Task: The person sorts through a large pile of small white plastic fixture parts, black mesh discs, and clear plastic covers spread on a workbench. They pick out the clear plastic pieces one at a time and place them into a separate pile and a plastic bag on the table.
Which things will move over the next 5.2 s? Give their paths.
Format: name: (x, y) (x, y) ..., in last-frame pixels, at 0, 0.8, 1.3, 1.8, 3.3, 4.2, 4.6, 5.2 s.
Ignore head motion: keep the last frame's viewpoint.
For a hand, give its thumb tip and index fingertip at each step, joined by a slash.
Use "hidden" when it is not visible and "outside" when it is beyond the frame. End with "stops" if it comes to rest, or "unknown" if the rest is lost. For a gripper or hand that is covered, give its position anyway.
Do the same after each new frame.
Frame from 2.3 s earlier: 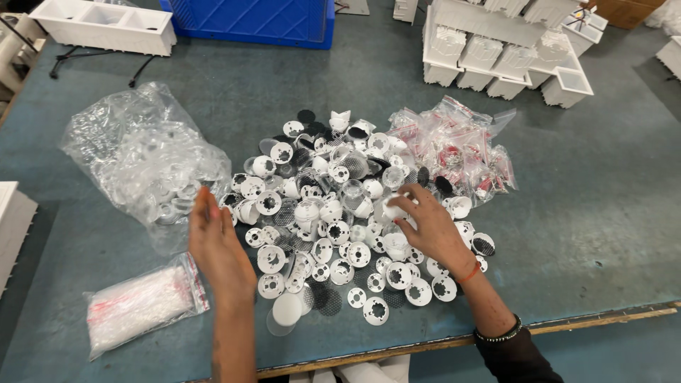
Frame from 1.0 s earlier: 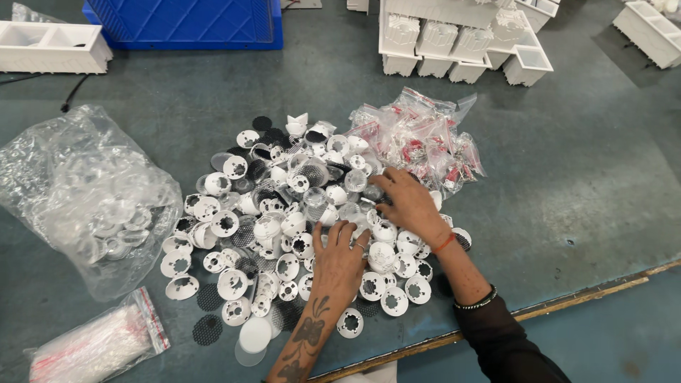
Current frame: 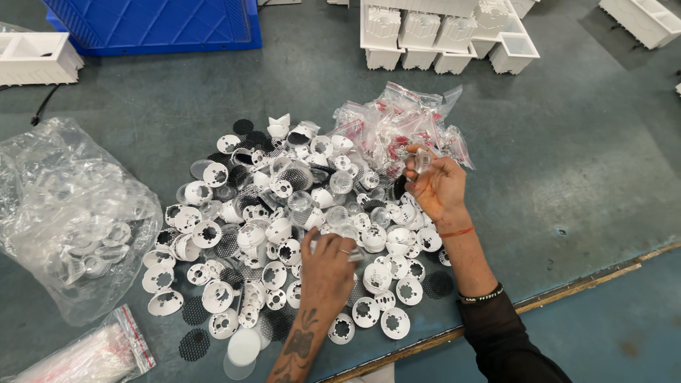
handful of clear plastic lenses: (421, 163) (416, 184) (386, 214) (384, 215) (411, 181) hidden hidden (305, 243)
left hand: (351, 259)/(353, 244) (388, 359)/(396, 341) (322, 302)/(321, 279) (338, 254)/(346, 227) (335, 226)/(335, 209) (337, 229)/(335, 202) (343, 226)/(333, 205) (282, 231)/(305, 208)
right hand: (434, 157)/(409, 149) (397, 173)/(396, 172) (380, 222)/(372, 209) (380, 228)/(372, 212) (424, 162)/(403, 172) (360, 223)/(347, 199) (367, 217)/(350, 205) (361, 219)/(352, 201)

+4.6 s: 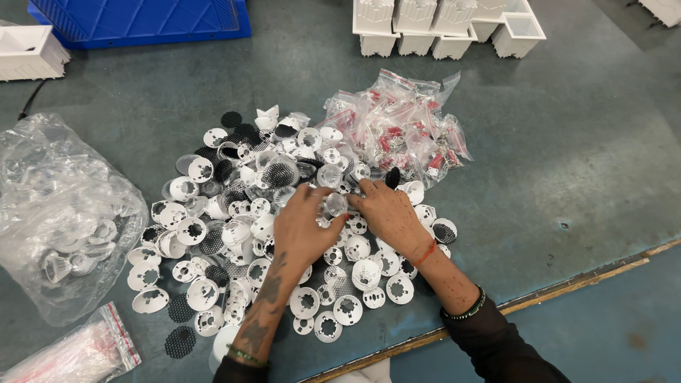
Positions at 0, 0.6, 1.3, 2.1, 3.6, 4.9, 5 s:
handful of clear plastic lenses: hidden (301, 236) (297, 247) (327, 253) hidden hidden hidden
left hand: (340, 219)/(330, 197) (277, 225)/(301, 201) (259, 230)/(291, 209) (307, 235)/(329, 215) (92, 212)/(88, 208) (367, 276)/(360, 252) (373, 272)/(367, 244)
right hand: (366, 209)/(348, 197) (360, 212)/(350, 194) (360, 214)/(346, 191) (318, 263)/(309, 220) (367, 214)/(357, 197) (402, 224)/(386, 214) (408, 228)/(388, 217)

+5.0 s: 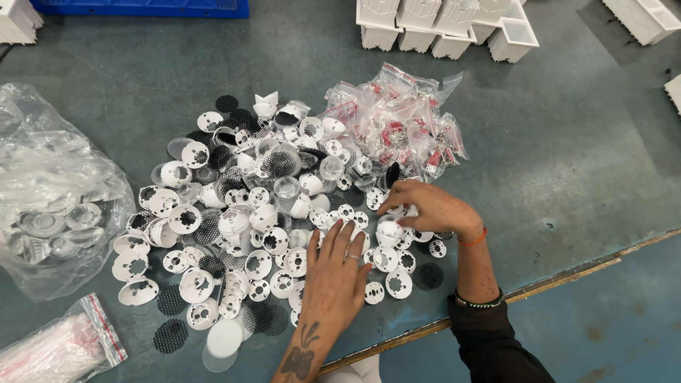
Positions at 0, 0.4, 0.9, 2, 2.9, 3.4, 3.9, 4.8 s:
handful of clear plastic lenses: hidden (392, 212) (441, 150) hidden (376, 220) (372, 223) (401, 184) hidden
white plastic lens holder cup: hidden hidden hidden (321, 252) (344, 232) (342, 232) (354, 251) hidden
clear plastic lens: hidden hidden hidden hidden hidden (326, 244) (340, 259) (289, 274)
left hand: (365, 266)/(360, 238) (356, 272)/(352, 239) (368, 274)/(352, 240) (310, 253)/(307, 247) (347, 242)/(340, 216) (345, 247)/(335, 219) (367, 258)/(351, 241) (314, 263)/(311, 252)
right hand: (399, 224)/(380, 211) (393, 226)/(385, 213) (459, 143)/(439, 134) (364, 256)/(338, 235) (357, 243)/(335, 219) (353, 249)/(335, 221) (374, 185)/(369, 180) (383, 194)/(388, 164)

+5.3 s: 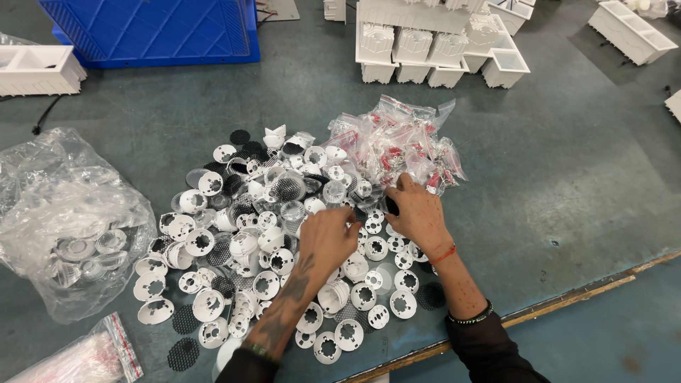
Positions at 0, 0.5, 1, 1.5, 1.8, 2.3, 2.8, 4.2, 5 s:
handful of clear plastic lenses: hidden (418, 195) (399, 192) (381, 193) (380, 192) (420, 183) hidden (407, 192) (351, 250)
left hand: (358, 225)/(352, 221) (369, 217)/(365, 216) (361, 211)/(361, 206) (352, 215)/(352, 211) (356, 218)/(360, 193) (356, 205)/(361, 189) (342, 221)/(342, 209) (378, 216)/(366, 217) (328, 226)/(349, 212)
right hand: (387, 218)/(386, 193) (402, 205)/(394, 193) (396, 195)/(391, 186) (378, 202)/(376, 192) (380, 198)/(377, 187) (430, 164)/(412, 169) (364, 208)/(364, 184) (414, 168)/(393, 170) (343, 248)/(336, 228)

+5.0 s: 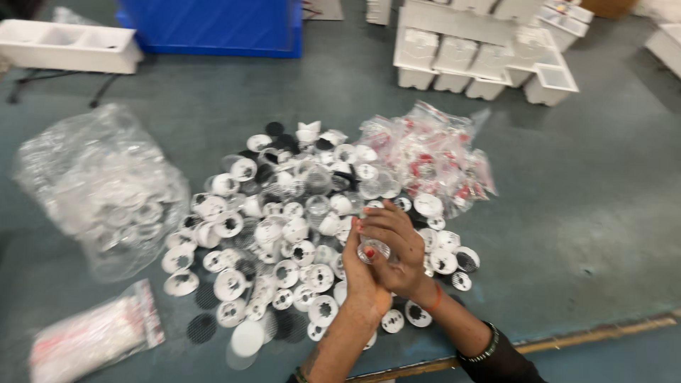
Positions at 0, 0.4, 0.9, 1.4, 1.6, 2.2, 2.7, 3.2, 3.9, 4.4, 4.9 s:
large clear plastic bag of lenses: (104, 188) (104, 188) (104, 188) (104, 188) (104, 188) (103, 174) (53, 108) (48, 108) (109, 183) stops
handful of clear plastic lenses: (373, 251) (353, 251) (261, 228) (102, 168) hidden hidden hidden hidden hidden hidden hidden
handful of clear plastic lenses: hidden hidden hidden hidden hidden hidden hidden hidden hidden (373, 193) (438, 194)
left hand: (352, 225)/(374, 214) (334, 229)/(366, 216) (223, 221)/(251, 202) (50, 143)/(57, 142) (98, 131)/(60, 134) (166, 232)/(163, 230) outside (60, 171)/(67, 167) (202, 264)/(197, 244) (185, 304)/(183, 300) (266, 299)/(264, 292)
right hand: (367, 248)/(362, 228) (356, 263)/(338, 232) (380, 266)/(379, 223) (364, 250)/(364, 223) (364, 246)/(364, 222) (366, 236)/(363, 222) (362, 229)/(358, 216) (365, 227)/(360, 215) (405, 201)/(399, 193) (372, 209)/(368, 184) (424, 188)/(422, 190)

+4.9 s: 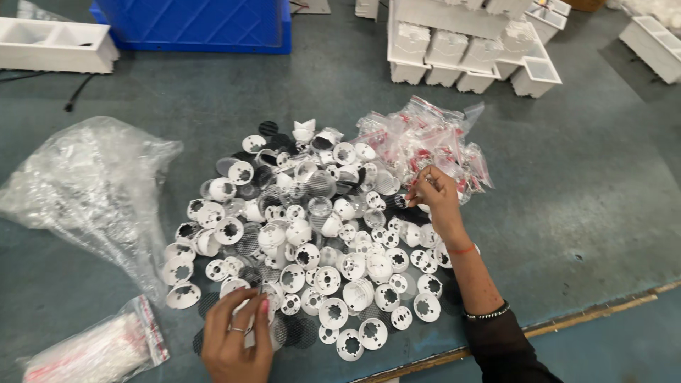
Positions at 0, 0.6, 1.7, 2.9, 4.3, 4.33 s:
handful of clear plastic lenses: (429, 187) hidden (396, 203) (378, 198) (403, 194) (404, 194)
left hand: (263, 303)/(261, 296) (352, 244)/(366, 231) (378, 214)/(371, 207) (350, 224)/(350, 211) (369, 211)/(364, 191) (365, 207)/(362, 189)
right hand: (415, 182)/(413, 183) (405, 251)/(401, 221) (384, 214)/(390, 197) (368, 202)/(372, 189) (407, 176)/(389, 176) (410, 176)/(391, 176)

